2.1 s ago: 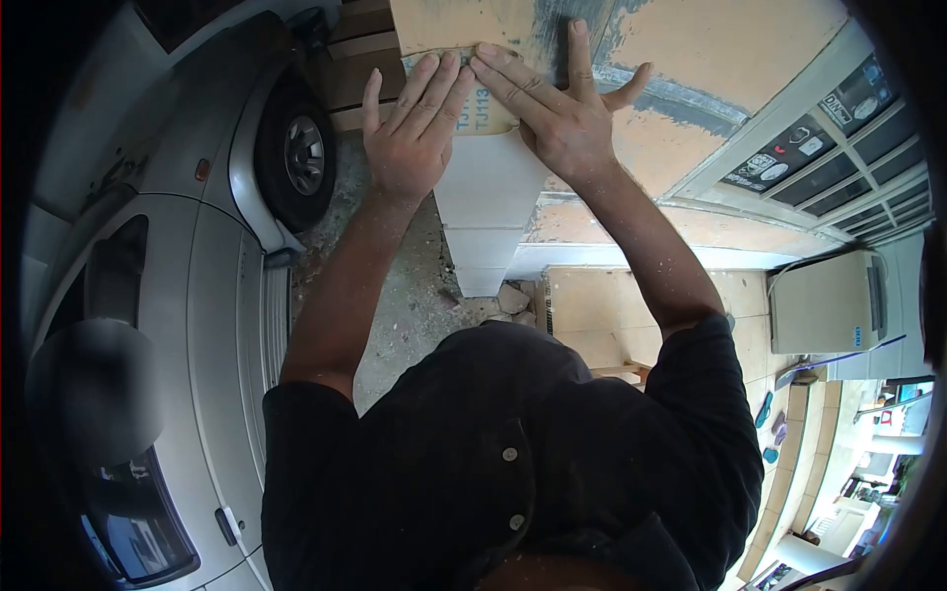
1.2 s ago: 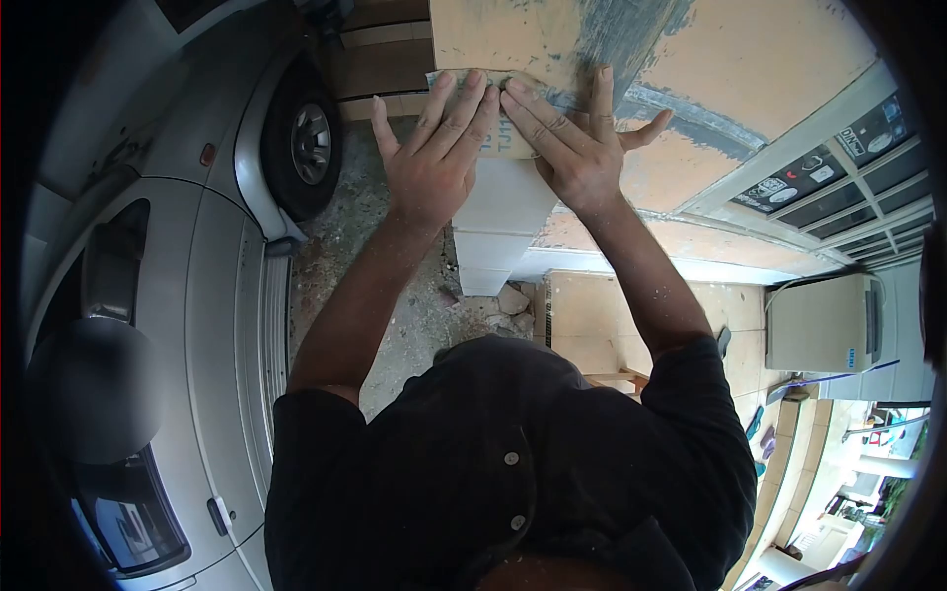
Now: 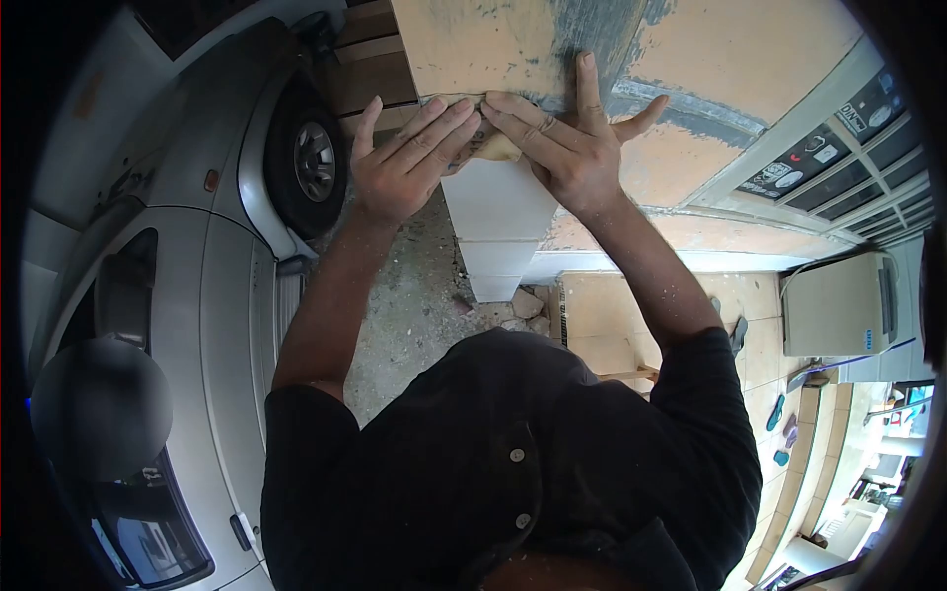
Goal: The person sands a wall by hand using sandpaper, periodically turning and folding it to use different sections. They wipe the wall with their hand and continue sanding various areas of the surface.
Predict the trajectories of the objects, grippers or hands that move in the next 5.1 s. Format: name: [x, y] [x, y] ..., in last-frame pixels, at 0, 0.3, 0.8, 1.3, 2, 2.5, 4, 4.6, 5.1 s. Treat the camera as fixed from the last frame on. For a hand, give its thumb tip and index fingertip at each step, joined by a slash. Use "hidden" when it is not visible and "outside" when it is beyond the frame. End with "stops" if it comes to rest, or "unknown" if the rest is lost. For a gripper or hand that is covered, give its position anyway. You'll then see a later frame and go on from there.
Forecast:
sheet of sandpaper: [484, 133] [480, 146] [516, 125] [511, 172] [502, 140] [497, 129] outside outside outside
left hand: [459, 144]/[474, 123] [454, 151]/[468, 130] [389, 195]/[387, 120] [453, 166]/[422, 147] [482, 112]/[449, 124] [474, 96]/[440, 116] unknown
right hand: [515, 135]/[491, 112] [522, 143]/[497, 123] [558, 140]/[543, 124] [640, 157]/[638, 111] [521, 109]/[553, 106] [516, 95]/[552, 106] unknown

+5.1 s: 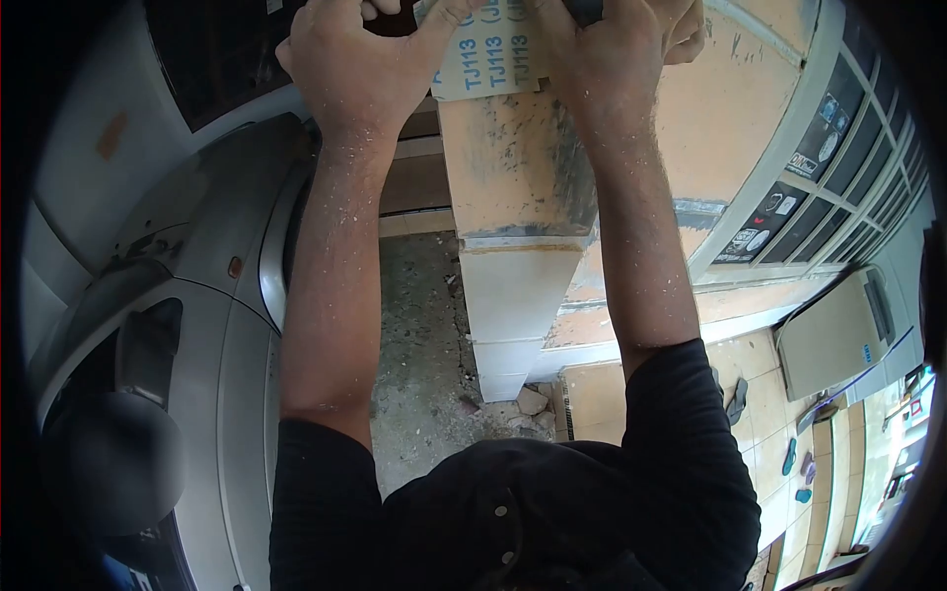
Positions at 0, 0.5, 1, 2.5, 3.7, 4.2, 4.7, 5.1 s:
sheet of sandpaper: [488, 52] [482, 36] [507, 26] [506, 160] [514, 39] [542, 65] [566, 89] [566, 77]
left hand: outside/[386, 16] [511, 80]/outside [549, 95]/[506, 1] [520, 180]/[522, 138] [513, 36]/outside [507, 71]/[514, 5] [561, 101]/[558, 40] [591, 16]/outside
right hand: outside outside outside [528, 110]/[631, 47] outside outside [565, 22]/outside unknown

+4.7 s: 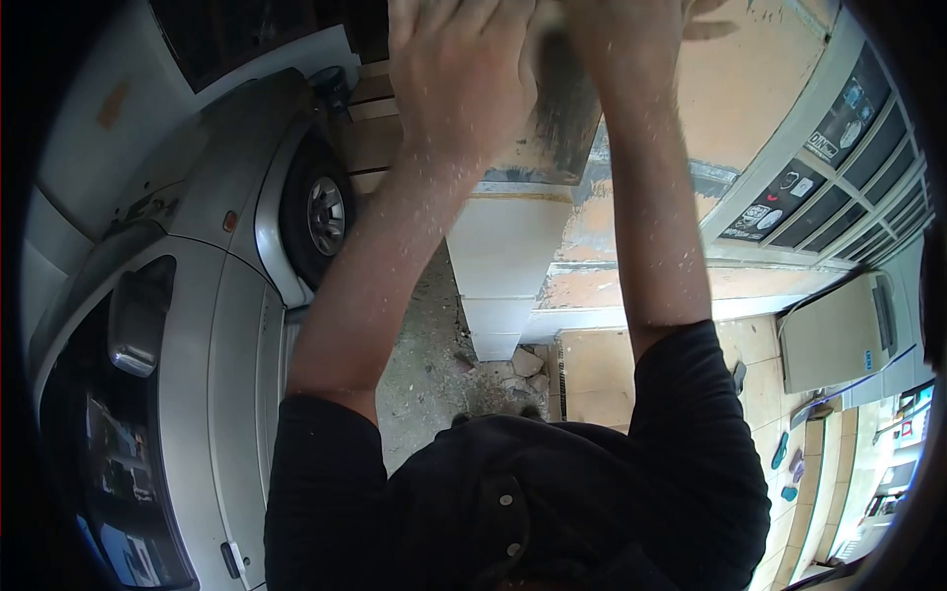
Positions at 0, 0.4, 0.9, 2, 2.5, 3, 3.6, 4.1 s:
sheet of sandpaper: [543, 15] [541, 0] outside [496, 178] [520, 183] [530, 188] [540, 190] [547, 188]
left hand: [538, 28]/outside outside outside [528, 186]/[521, 146] [551, 193]/[542, 155] [550, 213]/[550, 178] [561, 215]/[565, 182] [560, 211]/[569, 176]

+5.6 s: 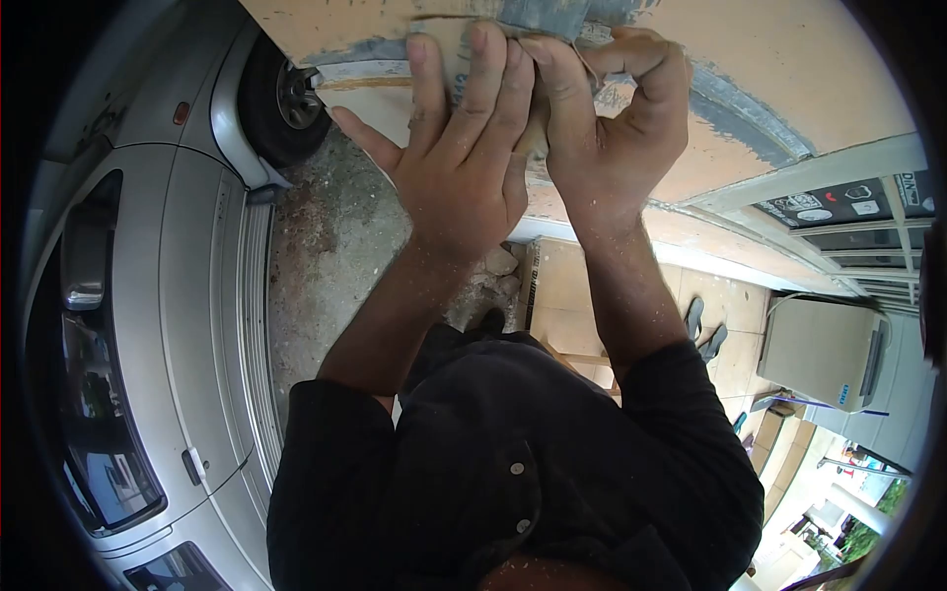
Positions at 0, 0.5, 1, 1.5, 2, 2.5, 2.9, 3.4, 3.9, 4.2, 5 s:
sheet of sandpaper: [496, 74] [481, 78] [491, 89] [484, 80] [499, 91] [475, 104] [560, 175] outside outside outside outside
left hand: [505, 128]/[504, 50] [502, 130]/[510, 59] [516, 127]/[529, 79] [507, 119]/[486, 59] [508, 136]/[485, 87] [464, 125]/[441, 68] [541, 210]/[561, 152] [240, 39]/outside outside outside unknown
right hand: [536, 54]/[569, 64] [524, 56]/[563, 70] [530, 68]/[569, 88] [509, 46]/[570, 73] [500, 65]/[602, 48] [477, 61]/[573, 55] [678, 167]/[668, 136] [402, 132]/[526, 63] [403, 100]/[532, 58] [394, 97]/[514, 44] [395, 125]/[516, 58]

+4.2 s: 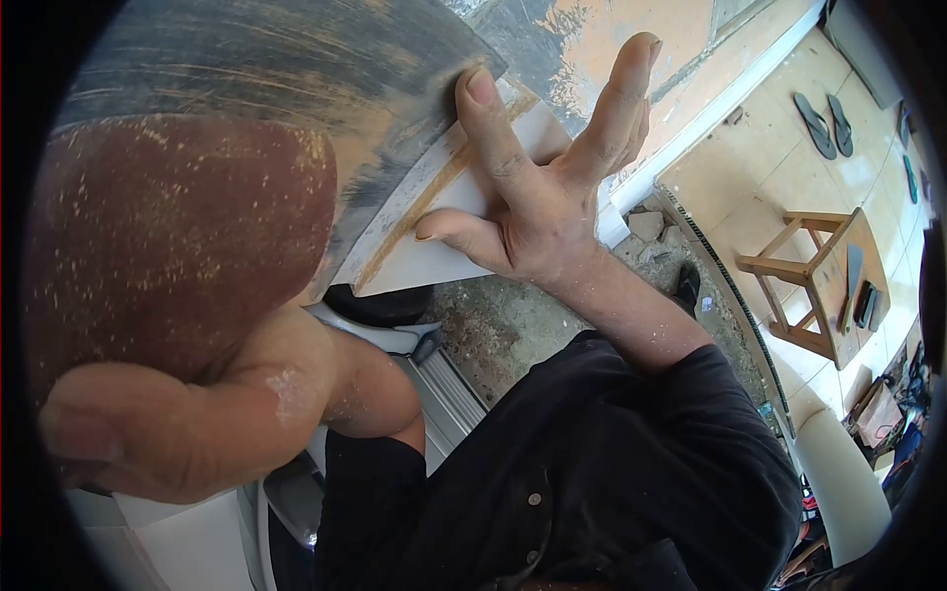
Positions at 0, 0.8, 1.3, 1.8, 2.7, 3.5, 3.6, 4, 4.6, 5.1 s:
sheet of sandpaper: [178, 236] [183, 256] [152, 343] [148, 402] [224, 471] [245, 502] [244, 493] [196, 476] [653, 372] [826, 315]
right hand: [411, 240]/[431, 85] [432, 280]/[445, 96] [376, 271]/[403, 120] [292, 152]/[296, 19] unknown

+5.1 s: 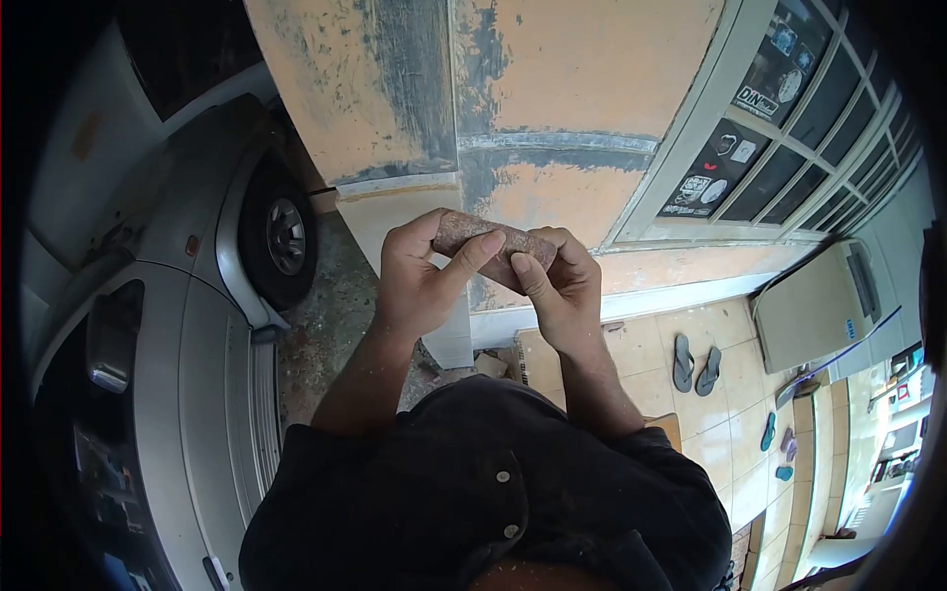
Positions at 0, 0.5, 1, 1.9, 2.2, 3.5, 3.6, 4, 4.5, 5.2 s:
sheet of sandpaper: [493, 248] [489, 283] [487, 273] [317, 372] [294, 378] [386, 301] [385, 291] [356, 292] [310, 112] [340, 97]
left hand: [494, 239]/[491, 236] [435, 243]/[461, 274] [457, 303]/[464, 277] [295, 387]/[302, 352] [274, 390]/[281, 358] [362, 313]/[308, 258] [360, 304]/[310, 254] [396, 337]/[340, 274] [348, 141]/[342, 74] [394, 114]/[377, 64]
right hand: [514, 264]/[513, 249] [504, 286]/[501, 254] [453, 287]/[491, 224] [324, 419]/[357, 345] [312, 410]/[331, 343] [428, 326]/[463, 261] [425, 316]/[426, 287] [389, 307]/[371, 312] [408, 176]/[414, 126] unknown

